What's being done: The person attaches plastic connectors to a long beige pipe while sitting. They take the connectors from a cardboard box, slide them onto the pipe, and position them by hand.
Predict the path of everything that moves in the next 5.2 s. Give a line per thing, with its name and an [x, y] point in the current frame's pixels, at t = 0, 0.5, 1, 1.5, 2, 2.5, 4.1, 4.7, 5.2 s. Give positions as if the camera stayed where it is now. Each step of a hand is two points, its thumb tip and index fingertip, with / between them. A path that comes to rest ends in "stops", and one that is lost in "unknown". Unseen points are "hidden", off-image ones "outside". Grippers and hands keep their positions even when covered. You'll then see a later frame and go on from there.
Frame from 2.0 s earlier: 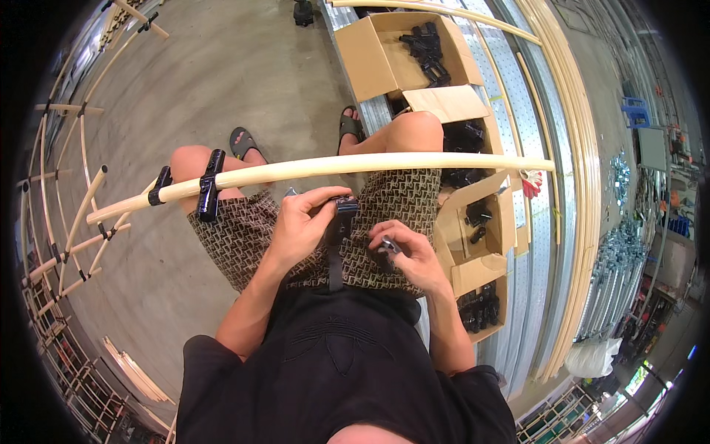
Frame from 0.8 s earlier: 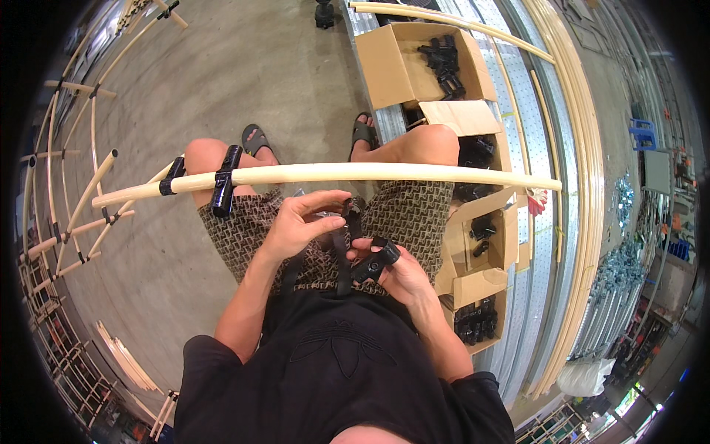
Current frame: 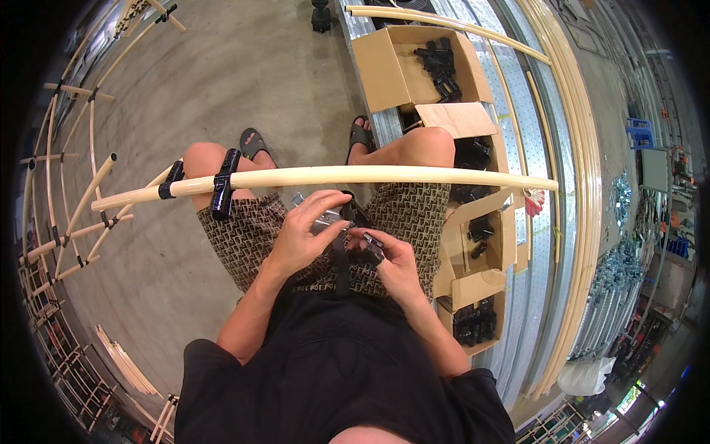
black pipe connector half: [349, 211] [359, 223] [362, 229] [362, 233] [363, 234] [361, 237] [369, 246] [365, 231] [369, 232]
black pipe connector half: [369, 249] [391, 232] [394, 229] [392, 235] [383, 235] [380, 239] [388, 233] stops
left hand: [345, 226]/[347, 197] [357, 236]/[364, 205] [358, 244]/[367, 213] [357, 245]/[370, 218] [356, 246]/[367, 216] [358, 245]/[368, 216] [357, 254]/[360, 234] [360, 247]/[348, 230] [364, 246]/[351, 232]
right hand: [365, 247]/[356, 230] [388, 237]/[394, 219] [380, 235]/[393, 211] [397, 248]/[390, 220] [378, 253]/[385, 221] [377, 259]/[384, 227] [385, 252]/[393, 220] [384, 250]/[393, 219] [380, 252]/[387, 220]

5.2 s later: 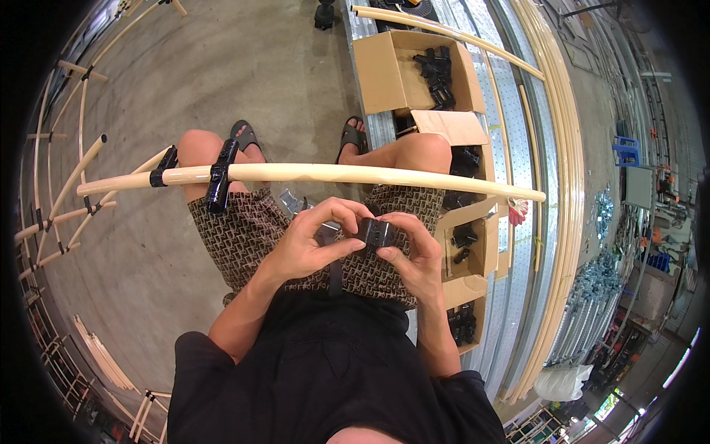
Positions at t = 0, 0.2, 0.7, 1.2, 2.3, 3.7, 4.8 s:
black pipe connector half: [367, 232] [367, 232] [365, 230] [369, 228] [396, 232] [406, 240] [405, 238]
black pipe connector half: [384, 234] [383, 234] [380, 232] [381, 230] [403, 232] [413, 242] [410, 241]
left hand: [361, 246]/[349, 231] [360, 246]/[349, 231] [359, 244]/[349, 230] [357, 237]/[356, 221] [389, 238]/[391, 219] [401, 237]/[399, 234] [399, 233]/[396, 231]
right hand: [375, 253]/[383, 221] [374, 251]/[383, 220] [372, 250]/[381, 217] [377, 246]/[383, 216] [413, 224]/[407, 227] [420, 245]/[417, 242] [426, 239]/[420, 238]

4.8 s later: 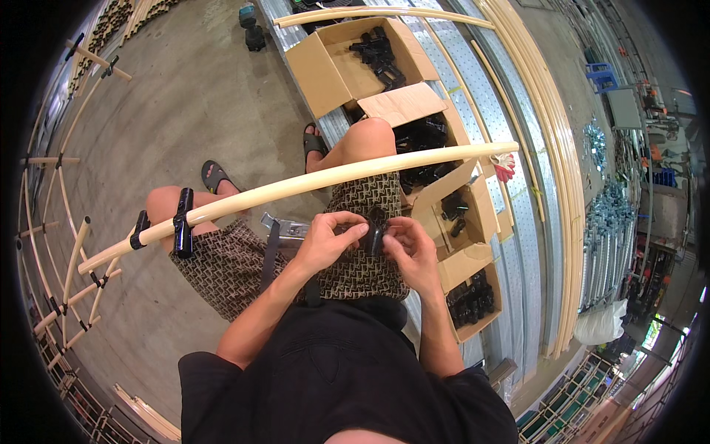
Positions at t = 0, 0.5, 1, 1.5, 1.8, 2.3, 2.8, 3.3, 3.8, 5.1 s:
right hand: [394, 226]/[389, 227] [383, 235]/[385, 230] [384, 237]/[389, 224] [386, 233]/[389, 233] [384, 237]/[387, 230] [376, 224]/[388, 210] [395, 225]/[391, 212] [389, 226]/[390, 214] [389, 233]/[389, 216] [371, 238]/[374, 233]

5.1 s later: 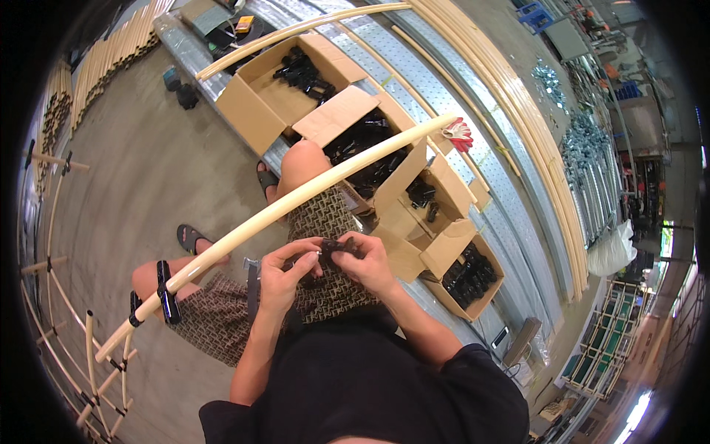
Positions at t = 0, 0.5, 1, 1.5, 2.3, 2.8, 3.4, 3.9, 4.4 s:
black pipe connector half: [327, 253] [286, 274] [299, 283] [296, 278] [296, 270] [289, 271] [298, 269] [299, 268] [295, 263]
black pipe connector half: [347, 248] [464, 180] [338, 251] [359, 255] [336, 281] [325, 276] [331, 275] [335, 267] [334, 267]
left hand: [313, 256]/[319, 249] [285, 246]/[292, 243] [299, 248]/[309, 249] [288, 242]/[303, 246] [278, 237]/[296, 236] [276, 275]/[286, 241] [286, 273]/[291, 263] [285, 270]/[287, 259] [283, 268]/[287, 256]
right hand: [332, 256]/[334, 250] [469, 170]/[457, 172] [312, 263]/[311, 246] [339, 256]/[341, 245] [313, 286]/[316, 263] [299, 280]/[306, 269] [307, 276]/[309, 268] [310, 269]/[311, 261] [309, 269]/[309, 261]

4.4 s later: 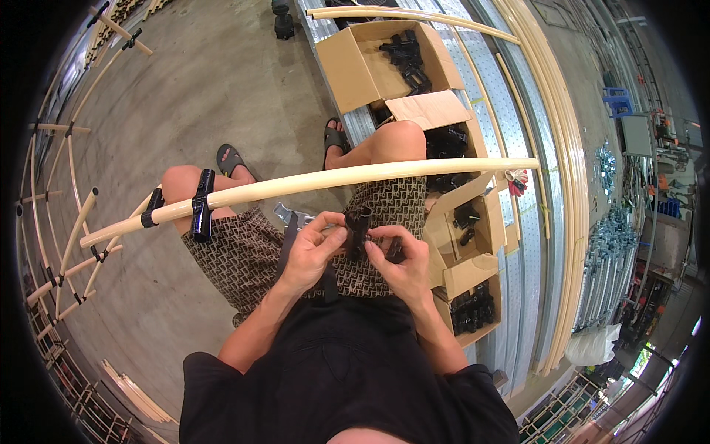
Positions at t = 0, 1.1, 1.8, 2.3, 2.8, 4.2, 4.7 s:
black pipe connector half: [356, 231] [350, 216] [357, 229] [354, 224] [341, 220] [332, 216] [334, 212]
black pipe connector half: [394, 251] [427, 239] [382, 250] [372, 233] [453, 210] [425, 221] [509, 210]
left hand: [342, 231]/[349, 221] [339, 210]/[347, 206] [343, 228]/[354, 212] [341, 224]/[349, 211] [328, 215]/[338, 202] [322, 213]/[330, 205] [327, 206]/[338, 200]
right hand: [368, 243]/[371, 235] [402, 229]/[404, 223] [356, 253]/[372, 231] [361, 249]/[374, 226] [434, 226]/[436, 215] [426, 221]/[430, 234] [515, 212]/[506, 219]

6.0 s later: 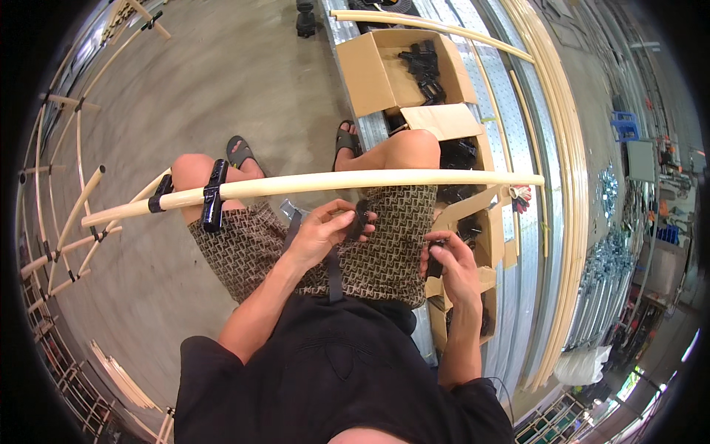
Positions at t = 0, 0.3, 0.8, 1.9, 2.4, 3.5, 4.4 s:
black pipe connector half: [357, 221] [370, 226] [383, 222] [347, 226] hidden [371, 226] [375, 240]
black pipe connector half: [435, 259] [388, 255] [399, 254] [533, 231] [430, 258] [431, 257] [389, 243]
left hand: [350, 214]/[359, 209] [357, 218]/[367, 210] [364, 213]/[373, 204] [348, 215]/[352, 213] [447, 254]/[447, 241] [372, 225]/[381, 223] [377, 262]/[373, 238]
right hand: [435, 244]/[428, 236] [361, 252]/[372, 238] [378, 242]/[385, 230] [530, 235]/[521, 242] [429, 265]/[425, 273] [411, 249]/[420, 241] [383, 258]/[401, 220]

